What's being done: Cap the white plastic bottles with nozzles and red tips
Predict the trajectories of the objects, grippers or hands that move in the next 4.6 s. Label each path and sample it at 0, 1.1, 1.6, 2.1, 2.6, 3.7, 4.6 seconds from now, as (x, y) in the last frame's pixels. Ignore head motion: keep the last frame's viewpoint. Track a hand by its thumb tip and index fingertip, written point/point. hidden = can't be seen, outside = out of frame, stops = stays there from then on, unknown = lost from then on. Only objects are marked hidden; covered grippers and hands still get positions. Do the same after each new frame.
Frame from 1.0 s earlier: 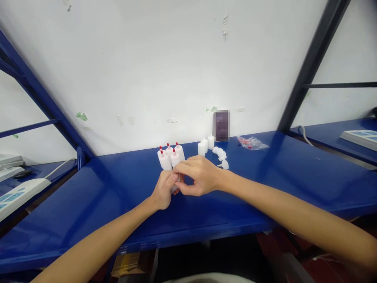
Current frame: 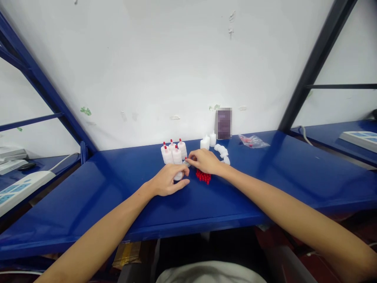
left hand: (189, 180)/(187, 179) (183, 164)/(186, 171) (183, 164)/(185, 175) (187, 165)/(181, 178) (180, 158)/(184, 164) (183, 164)/(186, 173) (186, 163)/(185, 178)
right hand: (186, 161)/(190, 163) (202, 169)/(196, 171) (187, 169)/(186, 167) (185, 172)/(180, 171) (189, 154)/(189, 153) (213, 170)/(206, 172) (187, 170)/(186, 169)

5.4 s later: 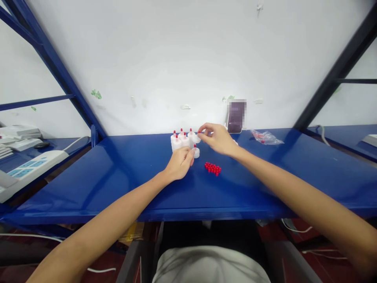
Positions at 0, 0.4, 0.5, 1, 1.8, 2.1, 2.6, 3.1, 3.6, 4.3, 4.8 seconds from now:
white bottle with red tip: hidden hidden hidden hidden (187, 164) (185, 164) hidden hidden hidden (188, 162) (188, 155)
left hand: (193, 150)/(191, 165) (194, 156)/(192, 170) (194, 156)/(193, 168) (197, 156)/(193, 169) (194, 155)/(190, 169) (191, 156)/(191, 165) (198, 159)/(197, 172) (200, 159)/(197, 172) (199, 157)/(197, 171) (194, 150)/(194, 152) (188, 149)/(190, 145)
right hand: (198, 135)/(198, 135) (199, 145)/(197, 141) (205, 148)/(202, 145) (207, 159)/(209, 162) (195, 160)/(192, 160) (190, 160)/(188, 159) (197, 139)/(195, 138) (208, 161)/(211, 163) (205, 158)/(206, 162) (192, 157)/(191, 160) (192, 149)/(190, 150)

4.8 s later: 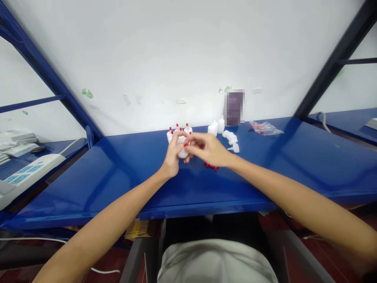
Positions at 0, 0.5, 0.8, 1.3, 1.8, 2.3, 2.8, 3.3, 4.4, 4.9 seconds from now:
white bottle with red tip: (183, 152) (191, 140) stops
white nozzle cap: (236, 148) (236, 148) (236, 148) (245, 149) hidden hidden hidden hidden hidden hidden
bunch of white nozzle caps: (230, 138) (230, 138) (230, 138) (230, 138) (230, 138) (228, 135) (228, 136) (200, 154) (182, 155) (187, 158)
left hand: (183, 145)/(186, 141) (196, 156)/(186, 161) (198, 159)/(190, 159) (196, 163)/(185, 166) (198, 163)/(192, 170) (201, 165)/(190, 171) (200, 165)/(195, 170) (207, 168)/(211, 150) (185, 142)/(193, 151) (195, 145)/(198, 151)
right hand: (187, 145)/(186, 146) (190, 131)/(190, 130) (213, 129)/(213, 130) (241, 151)/(242, 151) (231, 140)/(234, 132) (222, 140)/(228, 129) (226, 138)/(227, 133) (196, 142)/(198, 150) (184, 140)/(184, 140) (204, 132)/(207, 138)

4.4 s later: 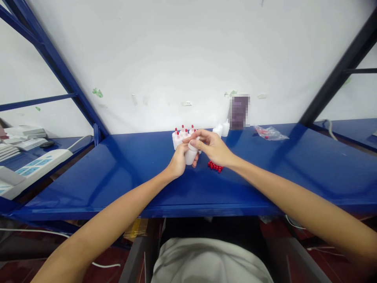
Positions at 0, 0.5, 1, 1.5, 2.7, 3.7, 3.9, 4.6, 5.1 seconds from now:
bunch of white nozzle caps: (190, 154) (194, 157) (197, 157) (196, 159) hidden (188, 163) (189, 164) (192, 157) (184, 162)
left hand: (191, 143)/(197, 152) (200, 146)/(202, 152) (204, 154)/(204, 160) (200, 151)/(201, 163) (201, 154)/(197, 167) (195, 150)/(194, 168) (193, 153)/(194, 168) (194, 160)/(197, 164) (189, 148)/(189, 170)
right hand: (190, 140)/(190, 141) (209, 134)/(212, 140) (212, 156)/(212, 159) (209, 148)/(208, 149) (196, 160)/(195, 161) (215, 153)/(228, 153) (211, 158)/(222, 160) (221, 155)/(220, 156) (192, 160)/(189, 158)

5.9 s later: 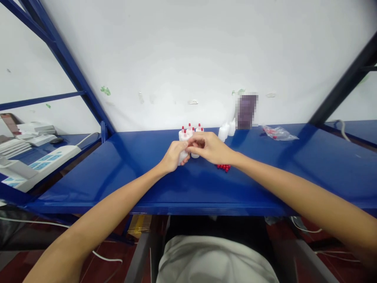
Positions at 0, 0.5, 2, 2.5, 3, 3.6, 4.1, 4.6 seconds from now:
bunch of white nozzle caps: (183, 156) (177, 149) (191, 157) hidden hidden (187, 164) (187, 161) (191, 162)
left hand: (189, 141)/(191, 153) (178, 136)/(180, 148) (196, 146)/(193, 163) (195, 153)/(192, 165) (185, 142)/(185, 155) (194, 156)/(188, 169) (193, 151)/(191, 166) (195, 155)/(199, 160)
right hand: (188, 147)/(189, 149) (196, 147)/(193, 147) (204, 153)/(202, 154) (190, 159)/(189, 160) (197, 143)/(197, 143) (216, 160)/(221, 162) (199, 152)/(198, 153) (190, 158)/(189, 159)

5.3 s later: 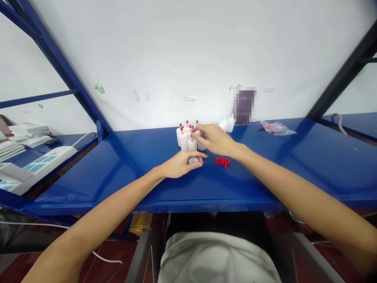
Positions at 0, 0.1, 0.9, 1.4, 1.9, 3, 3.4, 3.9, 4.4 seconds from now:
bunch of white nozzle caps: (193, 160) (192, 162) (188, 163) (185, 163) (185, 146) hidden hidden hidden hidden
white plastic bottle: (220, 130) (220, 130) (220, 130) (220, 130) hidden (218, 134) (204, 153) (200, 157) (198, 163)
left hand: (203, 164)/(208, 161) (205, 166)/(207, 166) (203, 161)/(199, 169) (193, 155)/(188, 166) (184, 143)/(190, 146) (203, 163)/(192, 173) (197, 155)/(190, 167) (200, 153)/(201, 148) (203, 160)/(195, 156)
right hand: (195, 134)/(193, 135) (201, 135)/(200, 138) (222, 150)/(224, 152) (193, 160)/(191, 159) (193, 143)/(191, 143) (219, 126)/(220, 126) (207, 142)/(207, 144) (222, 156)/(219, 157) (218, 153)/(223, 156)

